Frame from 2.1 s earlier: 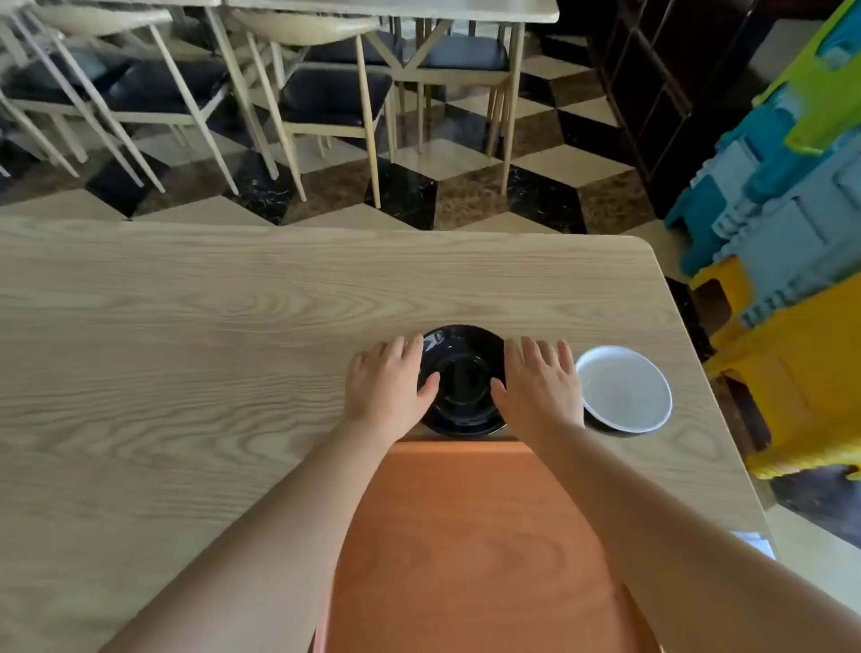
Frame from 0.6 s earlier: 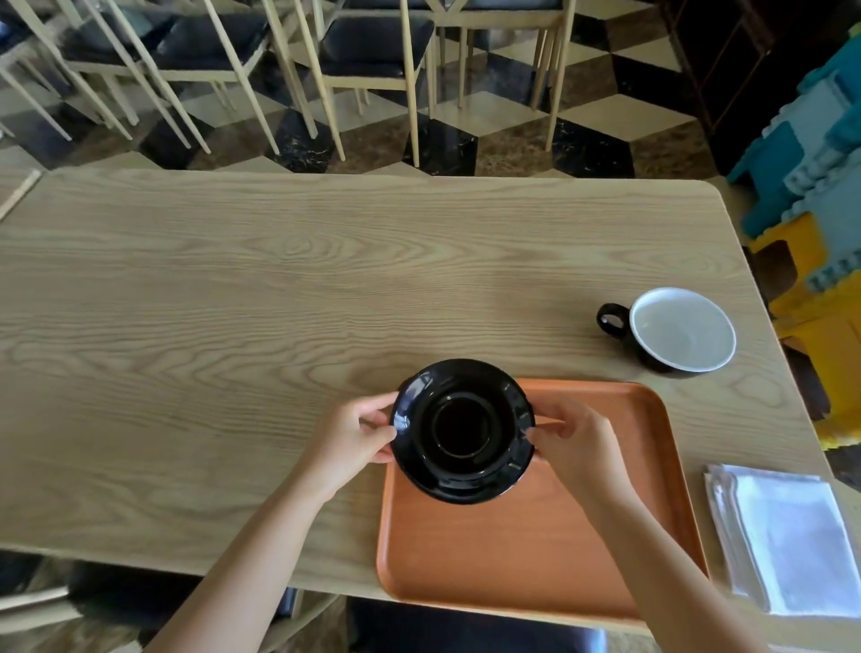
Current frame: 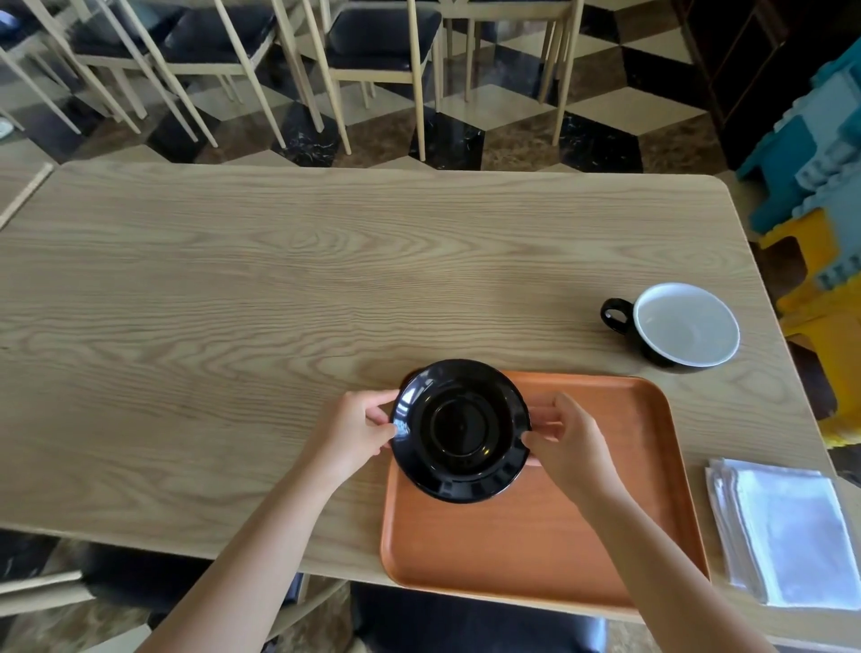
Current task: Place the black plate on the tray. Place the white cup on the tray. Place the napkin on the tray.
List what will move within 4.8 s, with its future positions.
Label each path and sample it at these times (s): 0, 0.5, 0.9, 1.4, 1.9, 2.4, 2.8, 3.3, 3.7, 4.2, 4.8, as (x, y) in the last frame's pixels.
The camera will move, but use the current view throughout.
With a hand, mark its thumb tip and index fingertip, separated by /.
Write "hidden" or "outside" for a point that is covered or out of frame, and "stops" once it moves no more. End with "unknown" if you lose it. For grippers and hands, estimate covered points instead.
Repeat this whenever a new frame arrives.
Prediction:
white cup with black exterior: (685, 327) (685, 327) (685, 327) (676, 329) (643, 381) (632, 404) (633, 401) stops
folded white napkin: (784, 535) (784, 535) (784, 535) (784, 535) (784, 535) (784, 535) (784, 535) (784, 535) (782, 536) (803, 546) (645, 531)
left hand: (395, 424)/(402, 384) (430, 380)/(418, 381) (608, 368)/(625, 311) (635, 362)/(629, 325) (613, 419)/(593, 384) (600, 436)/(587, 402) (595, 440)/(586, 401) (759, 613)/(763, 544) (754, 640)/(729, 572) (729, 564)/(707, 505) (602, 572)/(618, 499)
right hand: (529, 439)/(519, 412) (578, 411)/(565, 394) (678, 395)/(694, 345) (675, 376)/(704, 351) (653, 453)/(671, 397) (640, 472)/(660, 419) (642, 468)/(664, 416) (754, 542)/(783, 495) (824, 573)/(785, 523) outside/(840, 517) (676, 564)/(666, 497)

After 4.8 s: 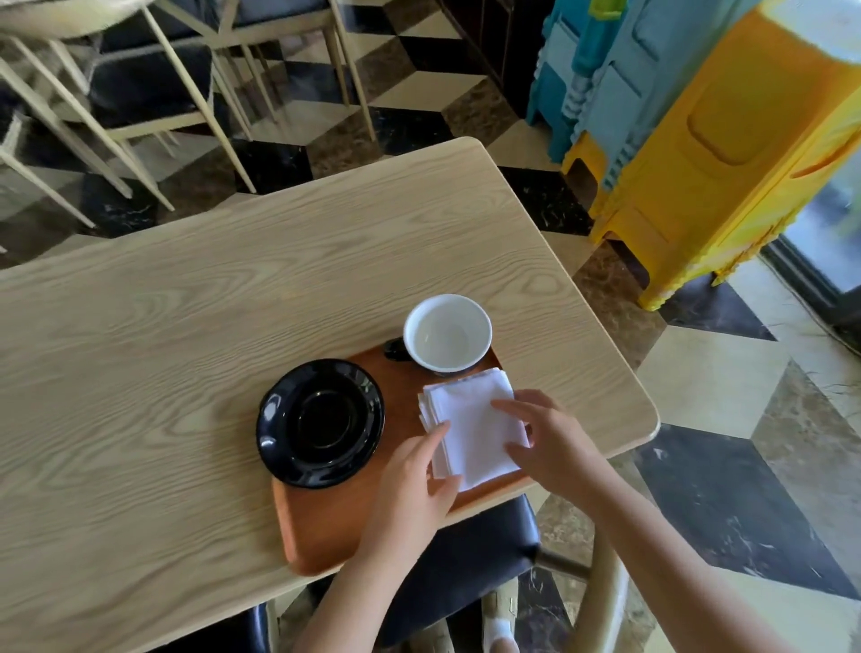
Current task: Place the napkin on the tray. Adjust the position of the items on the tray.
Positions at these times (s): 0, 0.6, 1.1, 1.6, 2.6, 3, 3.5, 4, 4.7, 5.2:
black plate: (320, 421) (320, 421) (320, 421) (320, 421) (327, 451) (320, 448) stops
white cup with black exterior: (447, 334) (447, 334) (447, 334) (447, 334) (447, 334) (447, 334) (446, 334) (435, 351) stops
folded white napkin: (475, 428) (467, 441) (468, 444) (473, 441) (473, 441) (473, 441) (473, 441) (473, 441) (473, 441) (462, 442)
left hand: (460, 474)/(452, 415) (459, 502)/(450, 446) (456, 501)/(448, 446) (332, 528)/(323, 482) (335, 571)/(328, 517) (351, 496)/(341, 454) (430, 350)/(415, 313) (420, 379)/(403, 355) (461, 462)/(459, 418) (466, 483)/(459, 444)
right hand: (509, 441)/(490, 397) (501, 468)/(491, 424) (494, 469)/(487, 429) (398, 481)/(374, 447) (407, 516)/(383, 481) (417, 447)/(406, 421) (474, 334)/(477, 290) (470, 348)/(456, 306) (502, 424)/(490, 390) (491, 447)/(483, 418)

